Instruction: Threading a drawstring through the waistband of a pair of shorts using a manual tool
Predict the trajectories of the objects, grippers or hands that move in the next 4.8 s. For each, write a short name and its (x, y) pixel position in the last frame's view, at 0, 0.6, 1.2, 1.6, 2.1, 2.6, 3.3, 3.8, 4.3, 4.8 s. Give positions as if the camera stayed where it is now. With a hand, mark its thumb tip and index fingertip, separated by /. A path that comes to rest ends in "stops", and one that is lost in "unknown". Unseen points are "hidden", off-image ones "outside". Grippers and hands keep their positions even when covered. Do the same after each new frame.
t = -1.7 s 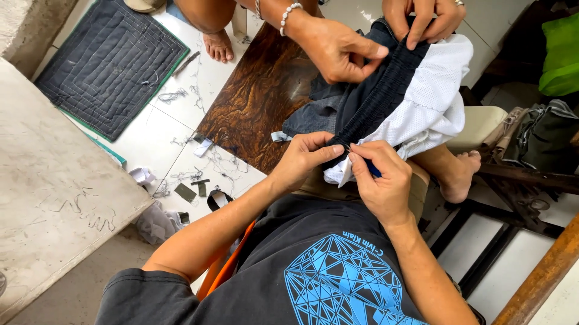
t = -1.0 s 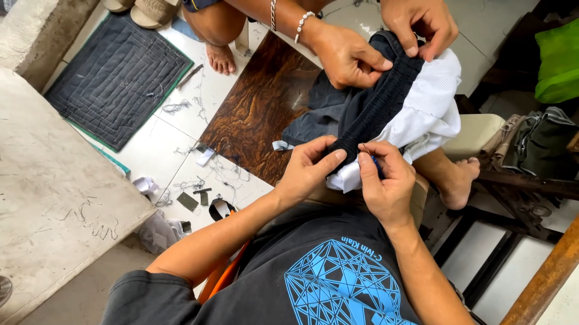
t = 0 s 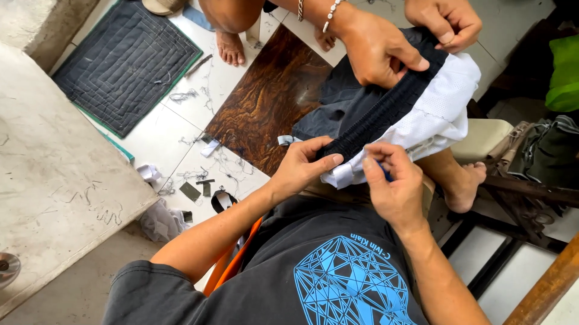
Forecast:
small blue-handled metal tool: (382, 170) (362, 167) (362, 168) (380, 162) (365, 168) (368, 167) (367, 176) stops
left hand: (341, 160)/(343, 156) (336, 158)/(338, 153) (337, 160)/(338, 153) (341, 162)/(342, 156) (348, 170)/(345, 155) (347, 170)/(348, 156) (345, 167)/(344, 156) (344, 166)/(343, 157) (348, 168)/(344, 164) (352, 171)/(347, 173)
right hand: (372, 154)/(368, 150) (351, 157)/(346, 152) (349, 156)/(347, 154) (364, 149)/(361, 146) (354, 157)/(353, 154) (359, 154)/(357, 158) (357, 163)/(352, 159) (353, 160)/(350, 157) (354, 160)/(356, 147) (375, 153)/(362, 150)

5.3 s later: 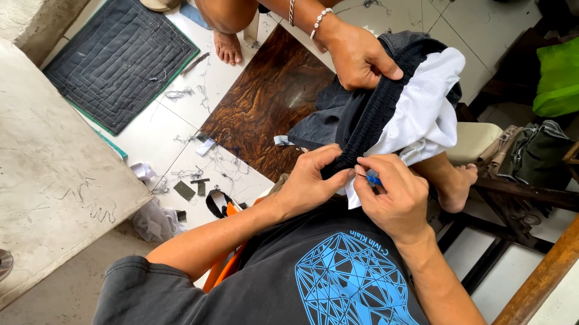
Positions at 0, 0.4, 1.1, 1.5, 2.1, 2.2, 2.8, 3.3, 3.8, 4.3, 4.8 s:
small blue-handled metal tool: (370, 178) (372, 177) (371, 175) (367, 177) (365, 180) (367, 176) (364, 175) (362, 175) (367, 173) (397, 155) (365, 177)
left hand: (355, 170)/(348, 171) (350, 172)/(349, 172) (345, 171)/(338, 173) (346, 172)/(341, 173) (347, 175)/(343, 177) (348, 175)/(343, 177) (341, 165)/(339, 165) (341, 166)/(338, 168) (342, 164)/(341, 166) (348, 174)/(345, 165) (351, 173)/(352, 162)
right hand: (359, 163)/(359, 160) (362, 161)/(362, 166) (361, 166)/(358, 162) (356, 167)/(353, 163) (354, 167)/(351, 166) (356, 164)/(353, 162) (355, 164)/(350, 160) (355, 165)/(349, 161) (358, 160)/(356, 158) (390, 149)/(388, 147) (357, 163)/(356, 163)

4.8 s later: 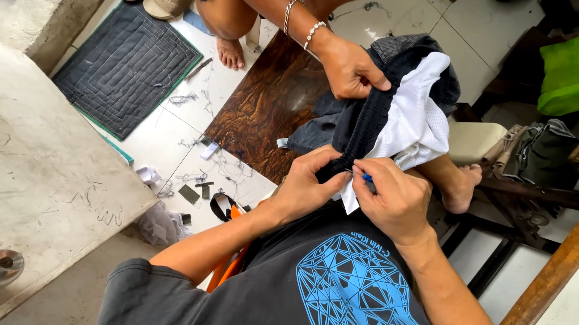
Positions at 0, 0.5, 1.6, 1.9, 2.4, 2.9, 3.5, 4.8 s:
small blue-handled metal tool: (365, 178) (408, 159) (366, 177) (371, 177) (368, 177) (368, 177) (372, 174) (364, 173)
left hand: (351, 173)/(352, 163) (346, 175)/(347, 167) (346, 171)/(342, 172) (342, 171)/(339, 172) (342, 169)/(340, 171) (344, 169)/(342, 172) (345, 169)/(343, 166) (332, 172)/(330, 163)
right hand: (357, 164)/(356, 164) (389, 146)/(391, 150) (357, 167)/(353, 164) (357, 166)/(353, 162) (357, 167)/(353, 162) (359, 167)/(353, 162) (358, 162)/(356, 158) (353, 164)/(351, 158)

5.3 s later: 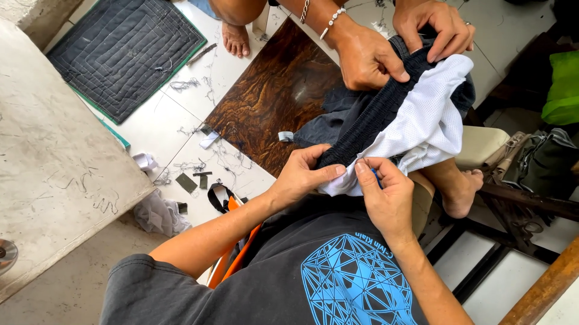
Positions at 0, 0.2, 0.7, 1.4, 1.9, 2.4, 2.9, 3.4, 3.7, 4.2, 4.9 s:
dark shorts with white mesh lining: (396, 114) (396, 114) (395, 113) (393, 113) (391, 114) (391, 115) (387, 114) (386, 121) (387, 125) (390, 121) (391, 120)
small blue-handled metal tool: (375, 176) (371, 176) (384, 164) (380, 167) (380, 167) (380, 167) (373, 171) (370, 166) (377, 171) (379, 178) (376, 182)
left hand: (346, 168)/(342, 162) (346, 167)/(340, 164) (344, 165)/(336, 165) (339, 161)/(332, 159) (338, 160)/(332, 159) (338, 161)/(332, 159) (337, 165)/(333, 163) (334, 147)/(342, 150) (352, 153)/(359, 138) (354, 156)/(352, 157) (346, 145)/(344, 149)
right hand: (361, 162)/(357, 164) (357, 163)/(355, 163) (371, 154)/(378, 138) (370, 155)/(371, 149) (369, 155)/(370, 147) (368, 155)/(369, 148) (359, 158)/(359, 149) (353, 157)/(355, 163) (360, 159)/(362, 169) (367, 163)/(365, 169) (361, 168)/(362, 173)

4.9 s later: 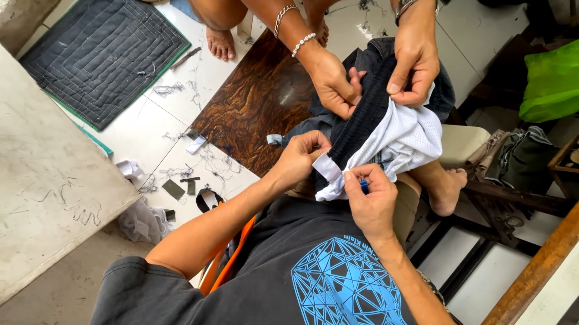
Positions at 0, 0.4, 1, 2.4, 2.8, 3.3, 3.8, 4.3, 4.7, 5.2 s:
small blue-handled metal tool: (363, 184) (355, 181) (342, 169) (345, 173) (343, 173) (343, 173) (356, 174) (346, 172) (355, 173) (354, 172)
left hand: (333, 148)/(331, 152) (333, 157)/(326, 157) (319, 160)/(319, 152) (323, 162)/(319, 159) (320, 161)/(316, 159) (320, 163)/(318, 163) (326, 165)/(325, 163) (330, 169)/(328, 170) (329, 172)/(329, 171) (329, 180)/(330, 176)
right hand: (348, 171)/(349, 176) (340, 168)/(342, 163) (330, 158)/(326, 154) (331, 160)/(329, 158) (330, 161)/(327, 159) (332, 161)/(328, 158) (345, 156)/(342, 151) (338, 163)/(336, 163) (344, 162)/(343, 164) (344, 173)/(343, 172)

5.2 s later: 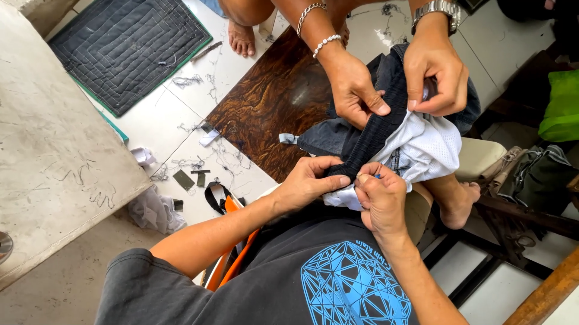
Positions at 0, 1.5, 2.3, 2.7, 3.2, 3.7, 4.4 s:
small blue-handled metal tool: (371, 177) (364, 181) (366, 166) (363, 174) (365, 174) stops
left hand: (346, 183)/(348, 179) (340, 169)/(341, 162) (342, 169)/(343, 160) (340, 165)/(341, 157) (340, 165)/(341, 159) (342, 161)/(342, 159) (338, 156)/(340, 157)
right hand: (361, 177)/(360, 176) (358, 169)/(353, 166) (351, 156)/(352, 156) (354, 165)/(350, 162) (355, 163)/(349, 158) stops

